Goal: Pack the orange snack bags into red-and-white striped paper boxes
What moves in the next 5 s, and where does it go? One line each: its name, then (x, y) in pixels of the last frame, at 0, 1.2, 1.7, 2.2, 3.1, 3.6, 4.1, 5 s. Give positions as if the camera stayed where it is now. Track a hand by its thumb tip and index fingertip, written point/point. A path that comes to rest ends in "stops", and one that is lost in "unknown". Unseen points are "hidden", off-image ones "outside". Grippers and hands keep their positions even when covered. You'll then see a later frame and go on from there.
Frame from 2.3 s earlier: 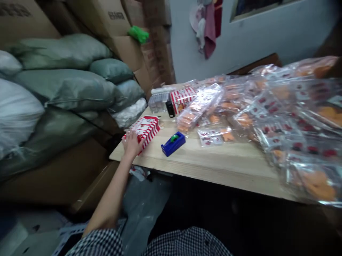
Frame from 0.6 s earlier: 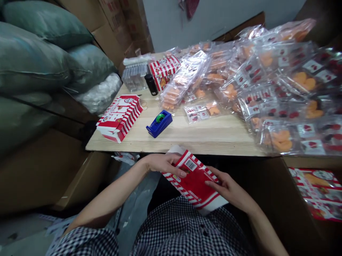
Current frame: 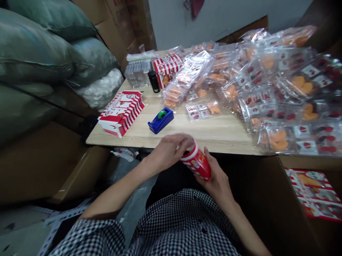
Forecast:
red-and-white striped paper box: (196, 160) (203, 169) (202, 174) (202, 176) (203, 176) (198, 174) (197, 177) (197, 180)
left hand: (192, 143)/(194, 146) (201, 178)/(196, 157) (198, 180)/(198, 175) (190, 171)/(190, 160) (190, 162)/(186, 147) (186, 154)/(189, 151) (186, 155)/(190, 155) (187, 149)/(187, 147)
right hand: (198, 172)/(207, 148) (205, 175)/(228, 154) (213, 180)/(211, 163) (206, 177)/(208, 170) (205, 164)/(213, 157) (208, 169)/(218, 151) (215, 162)/(210, 158) (210, 151)/(209, 149)

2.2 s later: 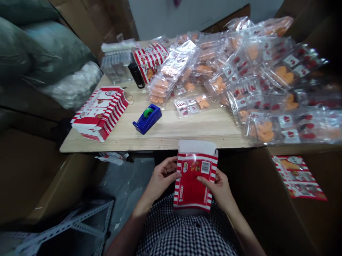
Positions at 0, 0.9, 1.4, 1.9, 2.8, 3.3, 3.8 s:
red-and-white striped paper box: (195, 178) (196, 177) (191, 177) (190, 179) (190, 182) (192, 182) (193, 186)
left hand: (183, 174)/(182, 162) (182, 164)/(177, 148) (178, 156)/(180, 152) (177, 157)/(182, 156) (178, 150)/(178, 147) (180, 152)/(184, 146) (184, 159)/(190, 157)
right hand: (199, 178)/(201, 170) (198, 164)/(205, 155) (201, 170)/(211, 149) (208, 161)/(203, 157) (202, 150)/(201, 147) (203, 151)/(197, 146) (205, 158)/(202, 159)

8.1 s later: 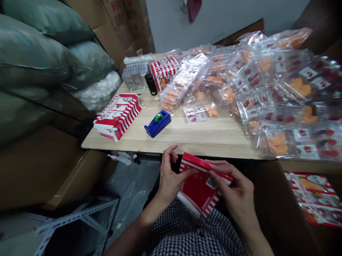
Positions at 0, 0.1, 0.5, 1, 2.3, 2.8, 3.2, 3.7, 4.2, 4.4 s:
red-and-white striped paper box: (200, 185) (196, 193) (193, 196) (202, 169) (205, 146) (209, 147) (208, 147) (206, 149) stops
clear bag of orange snacks: (201, 114) (201, 114) (201, 114) (201, 114) (201, 114) (203, 112) (187, 107) (160, 146) (160, 151) (161, 151)
blue tape dispenser: (158, 123) (158, 123) (158, 123) (158, 123) (154, 115) (151, 117) stops
left hand: (194, 168)/(178, 147) (191, 168)/(182, 146) (188, 164)/(190, 160) (178, 164)/(179, 150) (160, 119)/(158, 105) (195, 122)/(190, 107) (183, 114)/(182, 106) (152, 146)/(153, 134) (152, 150)/(161, 139) (155, 147)/(165, 141)
right hand: (212, 173)/(210, 169) (211, 170)/(209, 164) (204, 169)/(198, 164) (227, 158)/(226, 153) (197, 163)/(195, 136) (201, 165)/(199, 135) (199, 164)/(198, 134) (199, 166)/(195, 136) stops

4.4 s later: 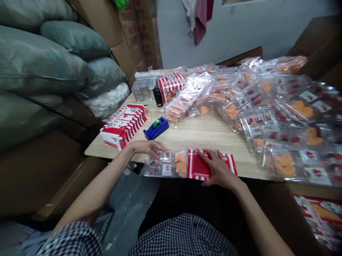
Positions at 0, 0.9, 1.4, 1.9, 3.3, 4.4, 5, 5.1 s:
red-and-white striped paper box: (211, 165) (211, 167) (208, 165) (205, 165) (204, 211) (204, 216) stops
clear bag of orange snacks: (166, 164) (173, 162) (171, 159) (179, 160) (206, 186) (204, 207) stops
left hand: (160, 160)/(170, 154) (170, 159)/(180, 154) (169, 152)/(167, 141) (185, 154)/(178, 140) (211, 207)/(209, 187) (200, 201)/(199, 196) (191, 197)/(197, 196) (193, 198)/(198, 198)
right hand: (203, 182)/(198, 150) (203, 183)/(196, 151) (200, 180)/(195, 150) (197, 178)/(192, 149) (214, 182)/(203, 182) (215, 205)/(213, 204) stops

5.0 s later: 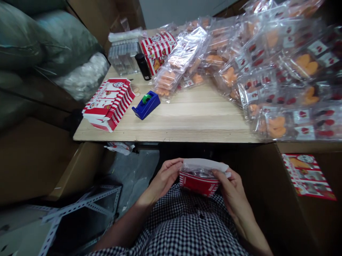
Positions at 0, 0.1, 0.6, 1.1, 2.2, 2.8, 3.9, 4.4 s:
red-and-white striped paper box: (199, 179) (199, 180) (198, 185) (201, 185) (200, 177) (190, 183) stops
clear bag of orange snacks: (200, 173) (199, 172) (199, 182) (200, 178) (202, 167) (191, 157) hidden hidden
left hand: (186, 165)/(191, 164) (187, 165)/(192, 165) (194, 174)/(196, 158) (183, 168)/(194, 165) (191, 163)/(197, 158) (180, 155)/(185, 149) (183, 158)/(191, 156) (188, 156)/(194, 153)
right hand: (212, 169)/(210, 168) (210, 168)/(208, 169) (209, 177)/(208, 174) (213, 172)/(215, 170) (216, 167)/(213, 161) (206, 156)/(202, 151) (206, 159)/(200, 161) (201, 156)/(197, 155)

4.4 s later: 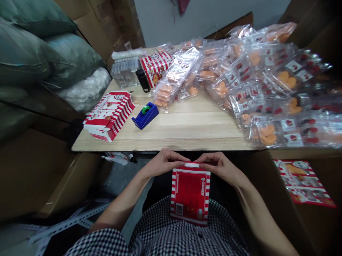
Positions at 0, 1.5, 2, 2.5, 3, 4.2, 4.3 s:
left hand: (186, 164)/(192, 161) (194, 167)/(200, 165) (192, 164)/(197, 163) (198, 167)/(200, 168) (193, 170)/(201, 165) (180, 175)/(187, 164) (180, 177)/(186, 164)
right hand: (199, 165)/(195, 164) (201, 175)/(198, 158) (201, 175)/(197, 157) (200, 177)/(197, 157) (206, 175)/(201, 162) (204, 175)/(197, 167) (203, 175)/(196, 168)

